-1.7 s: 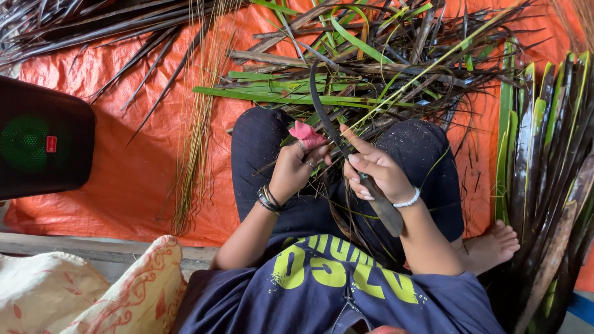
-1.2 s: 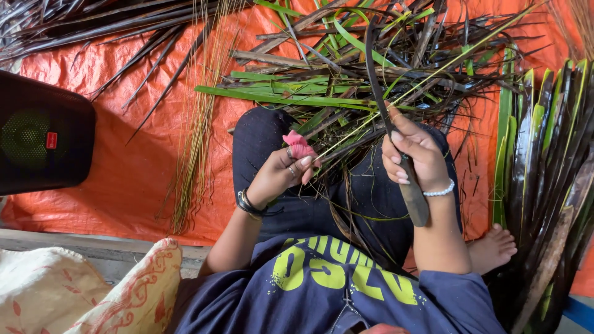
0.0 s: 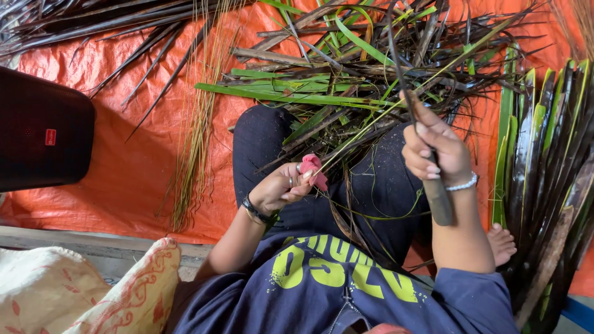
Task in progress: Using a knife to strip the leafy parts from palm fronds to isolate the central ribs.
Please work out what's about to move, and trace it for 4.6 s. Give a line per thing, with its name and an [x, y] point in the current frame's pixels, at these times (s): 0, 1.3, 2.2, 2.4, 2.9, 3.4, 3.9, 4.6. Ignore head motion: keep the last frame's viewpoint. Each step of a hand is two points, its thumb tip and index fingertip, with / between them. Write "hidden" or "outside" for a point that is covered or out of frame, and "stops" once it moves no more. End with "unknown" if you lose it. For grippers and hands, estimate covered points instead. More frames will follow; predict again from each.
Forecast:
curved knife with wooden handle: [415, 121] [362, 147] [376, 140] [392, 132] [364, 150] [372, 145] [361, 155] [384, 139]
thin yellow-green palm rib: [418, 90] [407, 97] [412, 99] [416, 97] [422, 82] [419, 93] [407, 92] [410, 99]
left hand: [307, 172]/[309, 181] [312, 174]/[314, 184] [311, 183]/[312, 192] [305, 184]/[308, 191] [335, 166]/[342, 169] [331, 173]/[336, 180] [330, 177]/[336, 185] [323, 180]/[327, 188]
right hand: [420, 130]/[401, 92] [375, 164]/[355, 133] [390, 159]/[375, 128] [403, 149]/[392, 116] [382, 170]/[363, 137] [388, 165]/[372, 134] [380, 177]/[357, 148] [398, 159]/[379, 126]

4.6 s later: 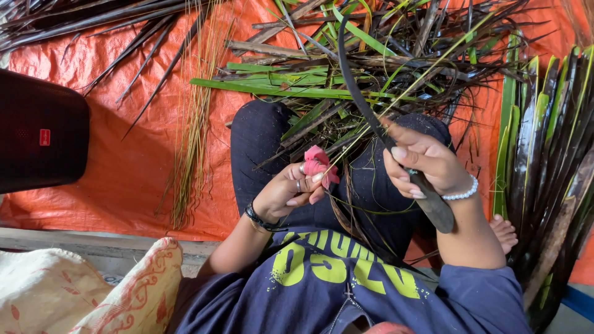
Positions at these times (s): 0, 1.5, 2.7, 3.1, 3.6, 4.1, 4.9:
curved knife with wooden handle: [381, 132] [338, 166] [378, 137] [377, 134] [409, 106] [388, 129] [460, 86]
thin yellow-green palm rib: [408, 90] [410, 85] [417, 85] [417, 83] [408, 87] [383, 90] [420, 85]
left hand: [320, 174]/[325, 183] [324, 171]/[331, 177] [319, 171]/[324, 177] [318, 172]/[324, 172] [323, 175]/[331, 177] [320, 169]/[326, 176] [286, 183]/[292, 196]
right hand: [396, 153]/[376, 119] [355, 180]/[330, 153] [392, 151]/[366, 120] [390, 146]/[368, 114] [415, 130]/[397, 88] [393, 145]/[372, 110] [462, 103]/[456, 54]

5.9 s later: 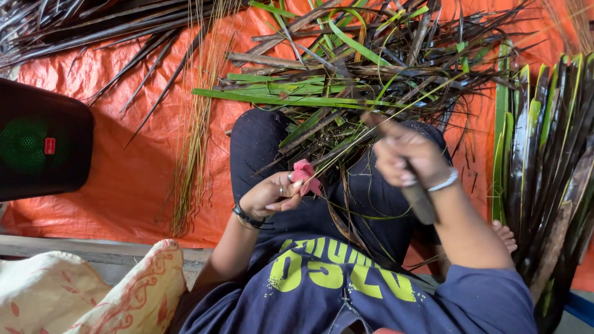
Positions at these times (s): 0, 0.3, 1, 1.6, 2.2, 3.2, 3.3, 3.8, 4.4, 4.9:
curved knife with wooden handle: [382, 135] [524, 80] [416, 137] [361, 133] [340, 150] [342, 149] [328, 157] [387, 114] [383, 116] [374, 113]
thin yellow-green palm rib: [390, 119] [309, 136] [293, 111] [312, 117] [331, 153] [312, 153] [318, 153] [309, 149] [308, 153] [315, 158]
left hand: [300, 181]/[304, 192] [227, 186]/[246, 175] [305, 112]/[297, 105] [289, 128]/[300, 109] [331, 156]/[343, 160] [311, 159]/[314, 156] [317, 159]/[319, 155] [305, 162]/[310, 165] [303, 163]/[308, 166] [309, 172]/[312, 172]
right hand: [391, 143]/[367, 114] [532, 86]/[531, 45] [420, 141]/[415, 118] [372, 153]/[369, 119] [354, 164]/[340, 137] [351, 149]/[341, 124] [335, 160]/[322, 140] [385, 120]/[389, 131] [379, 117]/[366, 99] [376, 109]/[358, 86]

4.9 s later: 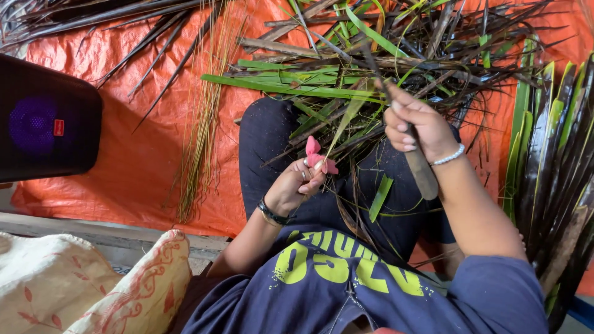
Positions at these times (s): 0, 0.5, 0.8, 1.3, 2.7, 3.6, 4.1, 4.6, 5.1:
curved knife with wooden handle: [393, 109] [384, 109] [352, 157] [363, 150] [462, 122] [378, 149] [373, 148] [384, 148] [346, 171]
thin yellow-green palm rib: [328, 153] [332, 153] [332, 154] [335, 152] [267, 152] [345, 103] [371, 64] [323, 60] [422, 76]
left hand: [320, 167]/[323, 168] [320, 179]/[323, 173] [319, 182]/[320, 173] [318, 186]/[316, 174] [273, 149]/[287, 147] [321, 132]/[318, 114] [351, 161]/[352, 150] [323, 139]/[327, 128] [339, 156]/[336, 135]
right hand: [395, 106]/[377, 80] [386, 124]/[367, 99] [366, 155]/[344, 139] [370, 144]/[348, 144] [467, 132]/[458, 109] [354, 178]/[361, 168] [353, 167]/[361, 162] [390, 155]/[371, 142] [352, 172]/[341, 143]

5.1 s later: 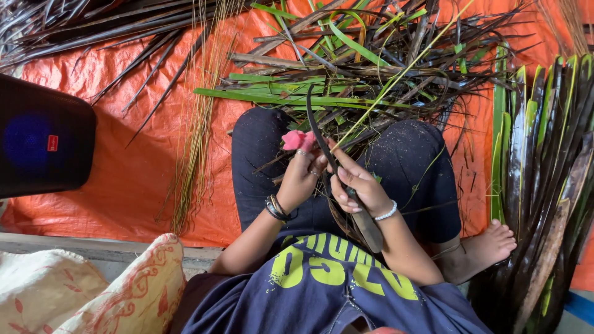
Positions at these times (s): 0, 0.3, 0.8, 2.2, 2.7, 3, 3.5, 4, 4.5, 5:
curved knife with wooden handle: [334, 169] [334, 171] [415, 127] [526, 100] [433, 83] [370, 89] [381, 90] [525, 133] [521, 152] [485, 105]
thin yellow-green palm rib: [399, 76] [392, 81] [396, 94] [351, 105] [198, 90] [200, 90] [199, 92] hidden hidden hidden
long green palm leaflet: hidden hidden hidden hidden hidden hidden hidden hidden [523, 112] [438, 107]
left hand: [327, 156]/[323, 136] [316, 149]/[310, 127] [287, 146]/[290, 144] [202, 149]/[212, 138] [173, 160]/[177, 152] [187, 158]/[185, 157] [190, 159]/[185, 158] [196, 128]/[175, 121] [271, 92]/[263, 73] [321, 94]/[357, 117]
right hand: [340, 169]/[328, 143] [336, 168]/[320, 145] [424, 123]/[420, 123] [531, 100]/[533, 70] [432, 84]/[444, 58] [365, 95]/[378, 76] [376, 85]/[368, 94] [491, 137]/[507, 121] [507, 167]/[517, 165] [454, 124]/[450, 124]

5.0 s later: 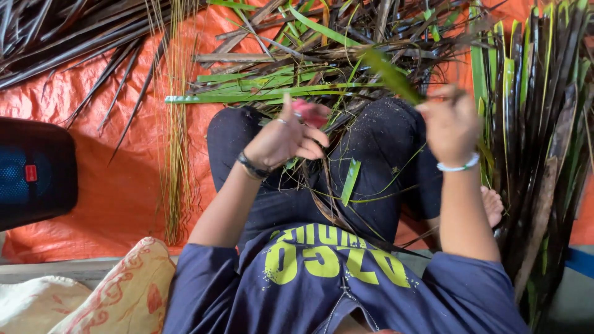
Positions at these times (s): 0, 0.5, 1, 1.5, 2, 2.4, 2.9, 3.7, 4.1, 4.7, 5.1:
curved knife with wooden handle: [455, 83] [333, 150] [383, 133] [341, 149] [313, 165] [309, 169] [309, 166] [298, 147] [303, 150] [299, 141] [336, 119]
long green palm leaflet: [408, 91] [363, 158] [275, 45] [301, 60] [340, 71] [354, 71] [372, 69] [365, 63] [343, 63] [412, 67] [363, 56]
left hand: [282, 96]/[325, 113] [282, 137]/[308, 133] [253, 111]/[255, 89] [296, 140]/[281, 120] [302, 142]/[300, 143] [295, 151]/[298, 153] [289, 151]/[292, 155] [284, 148]/[286, 155] [291, 139]/[291, 143] [278, 138]/[282, 135] [265, 132]/[265, 133]
right hand: [427, 106]/[422, 108] [336, 154]/[334, 154] [384, 144]/[401, 115] [349, 160]/[331, 148] [323, 172]/[302, 166] [322, 181]/[303, 174] [325, 176]/[306, 177] [317, 155]/[295, 135] [321, 159]/[298, 134] [306, 157]/[302, 132] [338, 139]/[341, 106]

